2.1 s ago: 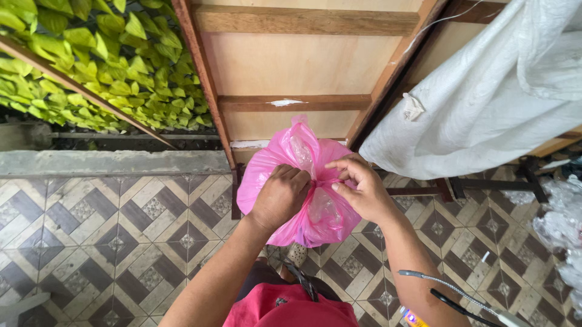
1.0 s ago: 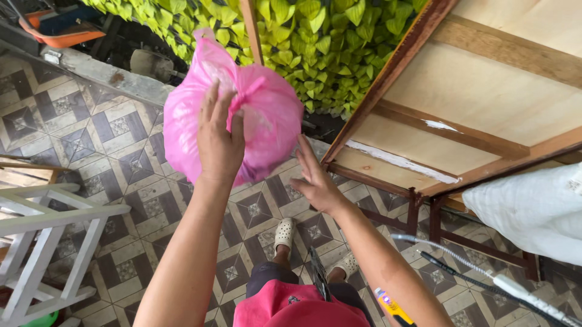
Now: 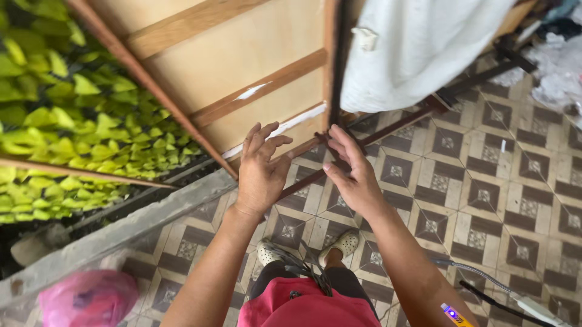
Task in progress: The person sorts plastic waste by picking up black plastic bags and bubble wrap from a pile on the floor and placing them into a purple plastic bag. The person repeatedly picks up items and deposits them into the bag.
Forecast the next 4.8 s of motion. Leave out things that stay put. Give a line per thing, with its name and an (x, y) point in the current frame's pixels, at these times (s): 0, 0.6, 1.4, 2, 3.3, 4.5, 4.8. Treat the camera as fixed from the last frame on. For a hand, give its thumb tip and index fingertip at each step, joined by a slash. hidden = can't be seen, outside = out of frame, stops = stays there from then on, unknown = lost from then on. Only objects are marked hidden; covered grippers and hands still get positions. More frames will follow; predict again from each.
left hand: (287, 159)/(287, 141) (492, 160)/(503, 145) outside outside outside outside outside
right hand: (324, 165)/(334, 128) (559, 189)/outside outside outside outside outside outside

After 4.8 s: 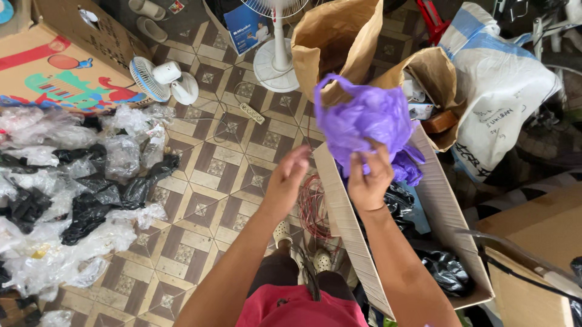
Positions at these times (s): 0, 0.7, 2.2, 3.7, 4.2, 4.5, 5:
purple plastic bag: (366, 123) (239, 216) outside outside outside outside outside
left hand: (306, 158)/(308, 146) (231, 296)/(214, 286) outside outside outside outside outside
right hand: (355, 151)/(356, 150) (234, 273)/(225, 266) outside outside outside outside outside

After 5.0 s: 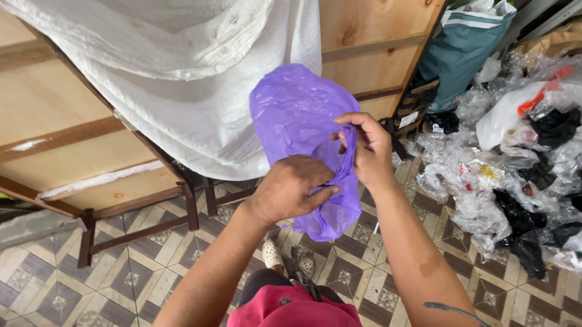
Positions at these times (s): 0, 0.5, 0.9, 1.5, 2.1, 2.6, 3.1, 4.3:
purple plastic bag: (307, 141) (258, 190) (188, 203) (42, 183) outside outside outside hidden
left hand: (334, 191)/(329, 180) (203, 170)/(197, 164) (38, 174)/(37, 165) outside outside outside (34, 163)/(34, 146) (365, 176)/(374, 162)
right hand: (341, 135)/(340, 123) (246, 148)/(243, 137) (75, 165)/(47, 158) outside outside outside (85, 157)/(78, 127) (408, 220)/(433, 208)

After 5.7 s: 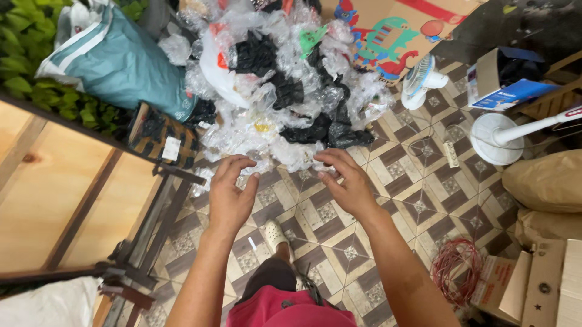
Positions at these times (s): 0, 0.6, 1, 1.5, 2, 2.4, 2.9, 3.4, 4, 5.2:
crumpled black plastic bag: (347, 136) (347, 136) (347, 136) (347, 136) (347, 136) (347, 136) (347, 136) (321, 137) (287, 133) (296, 143)
left hand: (256, 175)/(252, 164) (284, 110)/(282, 101) (318, 93)/(313, 85) (331, 96)/(326, 90) (318, 96)/(314, 92) (304, 111)/(301, 107) (299, 132)/(298, 129) (305, 141)/(302, 137) (287, 134)/(286, 134) (298, 139)/(296, 138)
right hand: (321, 174)/(317, 157) (337, 108)/(333, 93) (363, 83)/(356, 71) (373, 67)/(366, 56) (362, 70)/(356, 58) (342, 89)/(339, 79) (321, 132)/(321, 121) (319, 128)/(320, 126) (311, 147)/(308, 132) (317, 125)/(312, 123)

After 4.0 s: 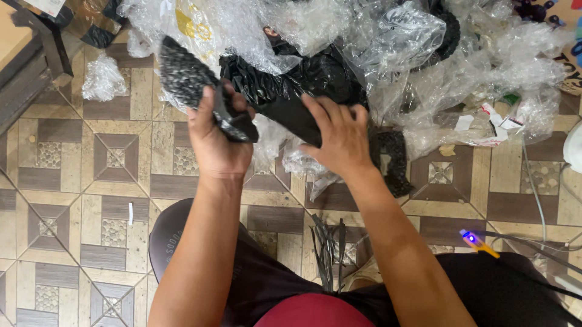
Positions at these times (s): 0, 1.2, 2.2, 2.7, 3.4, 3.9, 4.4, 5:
crumpled black plastic bag: (206, 89) (239, 116) (288, 146) (286, 143) hidden hidden hidden hidden
clear bubble wrap piece: (311, 25) (311, 25) (316, 89) (402, 129) hidden hidden hidden hidden
left hand: (209, 93)/(211, 88) (258, 116)/(260, 109) (296, 153)/(305, 94) (278, 137)/(287, 114) unknown
right hand: (303, 147)/(311, 104) (359, 88)/(348, 76) (317, 116)/(326, 74) (430, 118)/(421, 117) unknown

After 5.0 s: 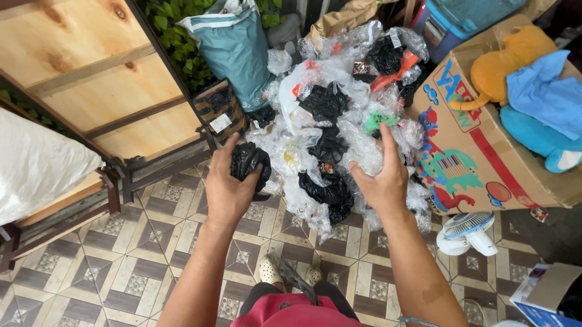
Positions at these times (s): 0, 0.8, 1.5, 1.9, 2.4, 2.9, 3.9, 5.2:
crumpled black plastic bag: (249, 166) (175, 210) outside outside outside outside outside outside
clear bubble wrap piece: (364, 153) (308, 160) (143, 163) (130, 132) (112, 120) outside outside outside
left hand: (257, 166)/(230, 128) (186, 206)/(153, 182) (12, 221)/outside (6, 208)/outside outside outside outside outside
right hand: (353, 164)/(389, 123) (299, 178)/(312, 145) (130, 186)/(134, 138) (114, 158)/(143, 106) (104, 144)/(90, 100) outside outside outside

